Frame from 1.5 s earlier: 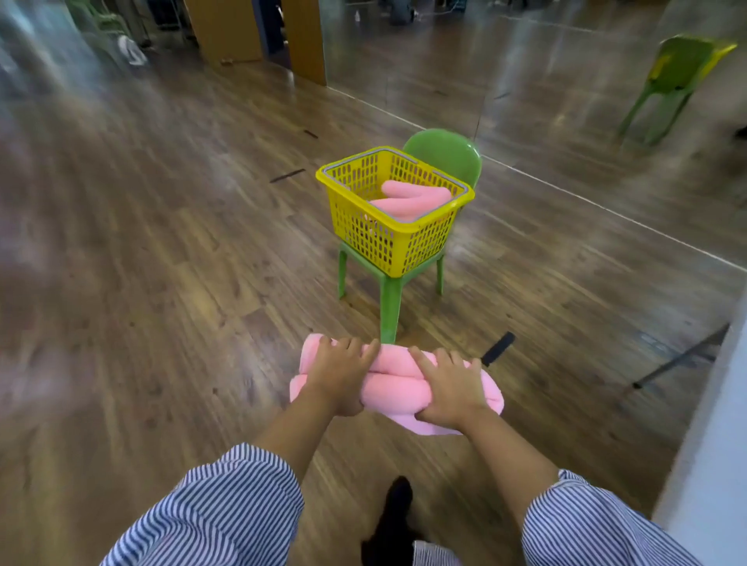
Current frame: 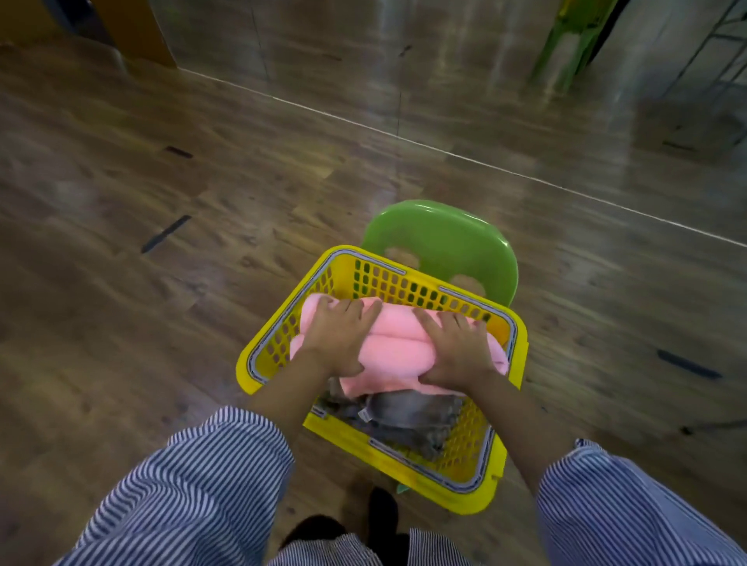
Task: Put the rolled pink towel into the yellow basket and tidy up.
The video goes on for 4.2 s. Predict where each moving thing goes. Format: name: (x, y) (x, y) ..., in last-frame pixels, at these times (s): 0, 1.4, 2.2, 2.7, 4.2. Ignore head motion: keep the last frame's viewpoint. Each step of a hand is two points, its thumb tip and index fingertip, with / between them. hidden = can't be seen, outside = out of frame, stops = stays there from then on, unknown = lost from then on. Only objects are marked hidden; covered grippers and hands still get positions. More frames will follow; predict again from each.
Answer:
rolled pink towel: (397, 345) (414, 320) (384, 390) (381, 407) (376, 414)
left hand: (364, 359)/(375, 297) (381, 342)/(397, 298) (346, 404)/(360, 364) (338, 421)/(359, 377) (339, 425)/(363, 385)
right hand: (422, 390)/(428, 323) (413, 350)/(435, 322) (403, 423)/(423, 369) (406, 443)/(417, 395) (397, 445)/(414, 403)

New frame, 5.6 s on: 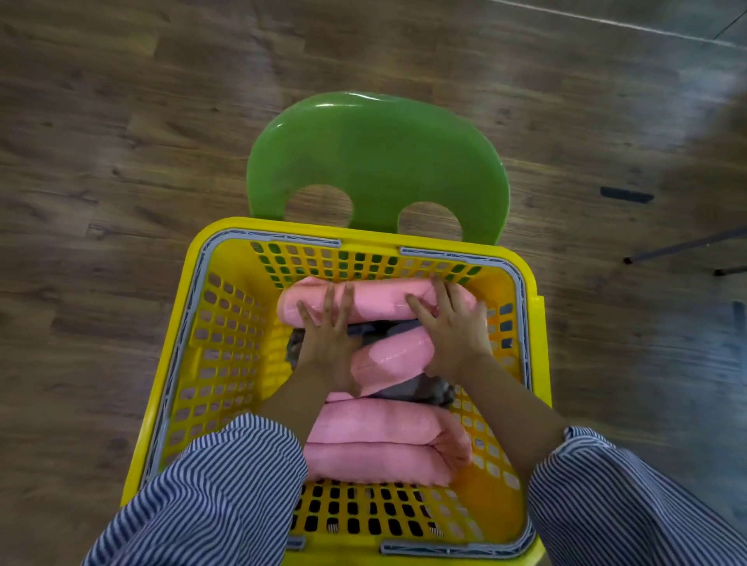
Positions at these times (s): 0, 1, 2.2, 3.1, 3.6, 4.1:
rolled pink towel: (383, 327) (357, 439) (363, 451) (366, 452) stops
left hand: (362, 385)/(373, 323) (332, 487)/(340, 421) (351, 474)/(335, 394) (347, 469)/(330, 393) (350, 394)/(332, 372) (345, 386)/(339, 374)
right hand: (422, 363)/(412, 288) (404, 482)/(425, 395) (411, 488)/(418, 397) (402, 485)/(408, 405) (410, 402)/(413, 367) (427, 387)/(421, 344)

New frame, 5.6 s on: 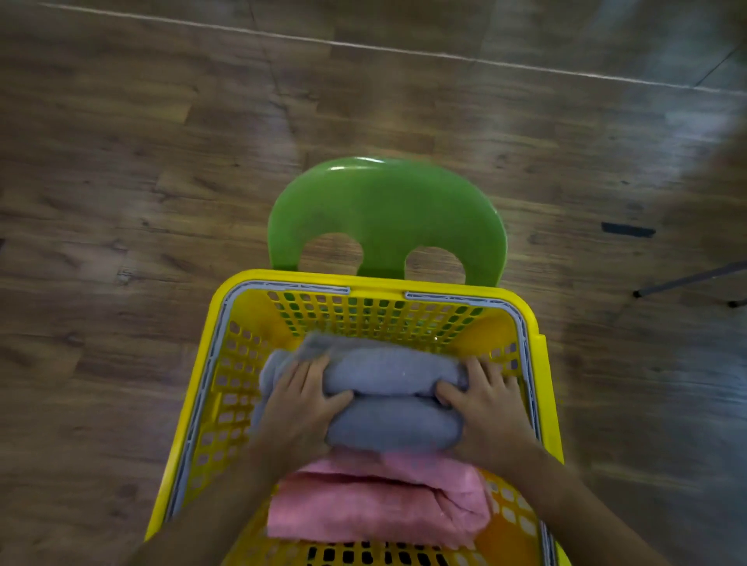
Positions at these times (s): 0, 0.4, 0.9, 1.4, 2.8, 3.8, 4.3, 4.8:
rolled gray towel: (379, 397) (373, 491) (370, 503) (375, 509) (387, 508) stops
rolled gray towel: hidden (383, 385) (383, 385) (383, 385) (378, 371) (364, 374) (354, 372) (361, 374)
left hand: (329, 436)/(347, 394) (321, 531)/(333, 454) (361, 448)/(341, 436) (362, 440)/(353, 435) (362, 410)/(349, 387) (343, 401)/(343, 378) (339, 403)/(333, 373) (380, 403)/(374, 361)
right hand: (440, 453)/(442, 400) outside/(433, 499) (394, 497)/(403, 461) (406, 426)/(406, 432) (421, 384)/(427, 362) (409, 405)/(417, 361) (407, 393)/(409, 342) (412, 400)/(427, 396)

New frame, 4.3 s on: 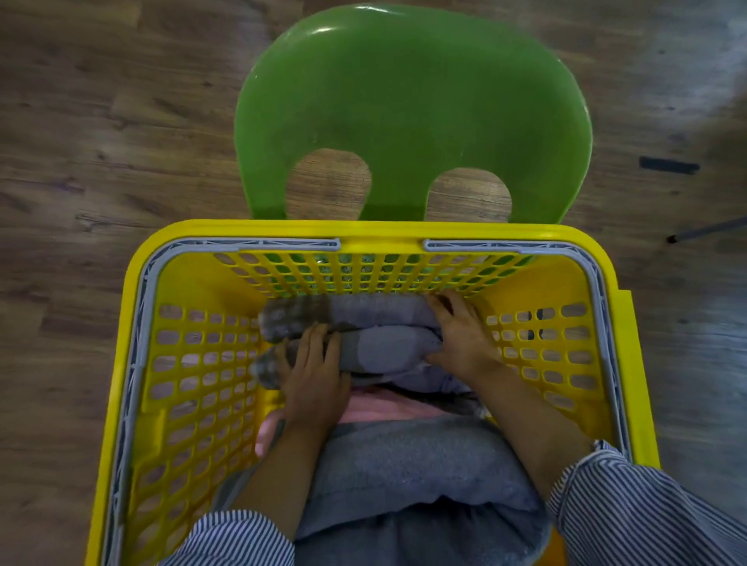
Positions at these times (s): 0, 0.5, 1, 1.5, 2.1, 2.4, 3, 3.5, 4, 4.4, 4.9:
rolled gray towel: (362, 336) (371, 338) (363, 339) (362, 342) (361, 346) (360, 344) (367, 342) (359, 344) (360, 347) (292, 412) (292, 412)
rolled gray towel: (426, 382) (426, 382) (430, 379) (436, 378) (439, 386) (440, 382) (439, 382) (434, 383) (443, 387) (444, 386) (432, 401)
left hand: (344, 374)/(335, 337) (394, 373)/(386, 321) (403, 369)/(419, 330) (384, 364)/(398, 328) (422, 404)/(420, 403) (397, 390)/(422, 343) (407, 372)/(408, 310) (381, 358)/(402, 323) (383, 355)/(394, 328) (438, 426)/(420, 412) (446, 489)/(425, 429)
right hand: (428, 360)/(430, 297) (435, 369)/(450, 363) (458, 383)/(458, 367) (472, 387)/(469, 367) (450, 405)/(454, 355) (449, 401)/(461, 354) (467, 393)/(443, 360) (469, 390)/(450, 363) (481, 396)/(477, 363) (474, 407)/(476, 358) (483, 391)/(465, 355)

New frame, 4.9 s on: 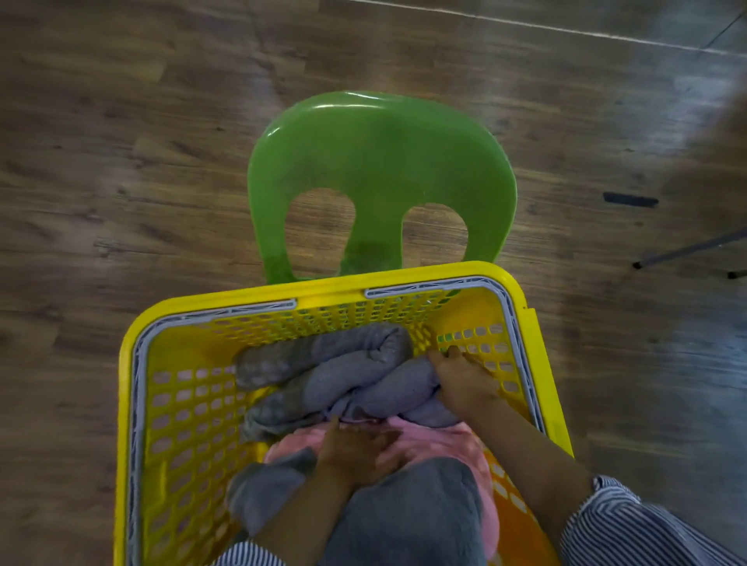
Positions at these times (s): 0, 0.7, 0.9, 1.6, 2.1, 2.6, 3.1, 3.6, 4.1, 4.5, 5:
rolled gray towel: (403, 391) (404, 377) (401, 374) (405, 368) (416, 372) (405, 368) (346, 366) (347, 382) (348, 380) (350, 384) (338, 377)
left hand: (410, 457)/(401, 421) (389, 441)/(371, 420) (382, 433)/(368, 425) (346, 454)/(329, 396) (353, 416)/(326, 362) (303, 418)/(249, 380) (307, 451)/(252, 409) (311, 440)/(310, 388) (331, 447)/(321, 446) (320, 445)/(316, 401) (297, 445)/(291, 394)
right hand: (446, 383)/(432, 354) (449, 337)/(439, 311) (443, 347)/(419, 321) (426, 355)/(394, 330) (463, 369)/(429, 325) (473, 378)/(437, 320) (411, 369)/(386, 288) (420, 386)/(419, 332) (426, 360)/(412, 332) (428, 374)/(429, 353) (408, 354)/(402, 325)

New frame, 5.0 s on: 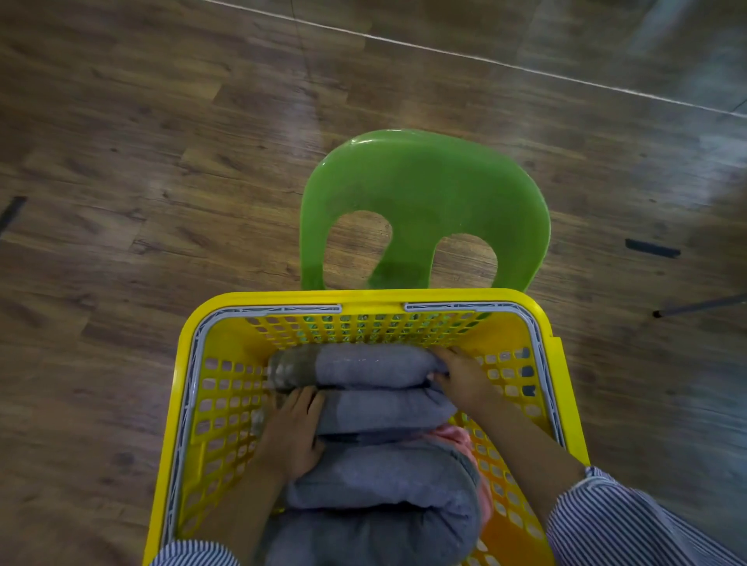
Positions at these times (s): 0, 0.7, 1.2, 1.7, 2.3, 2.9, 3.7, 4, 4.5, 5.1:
rolled gray towel: (373, 504) (373, 504) (373, 504) (373, 504) (366, 495) (359, 499) (364, 501) (370, 494) (368, 360) (368, 369)
left hand: (317, 452)/(316, 402) (330, 412)/(327, 367) (327, 414)/(318, 354) (308, 415)/(327, 370) (314, 450)/(306, 457) (302, 448)/(288, 400) (327, 533)/(326, 444) outside/(326, 468) (311, 418)/(310, 351) (349, 436)/(341, 376)
right hand: (433, 375)/(428, 346) (434, 397)/(412, 369) (418, 375)/(425, 360) (432, 369)/(436, 350) (403, 486)/(412, 425) (418, 486)/(415, 430) (421, 491)/(416, 433) (437, 478)/(412, 441) (437, 349)/(442, 317) (444, 376)/(463, 344)

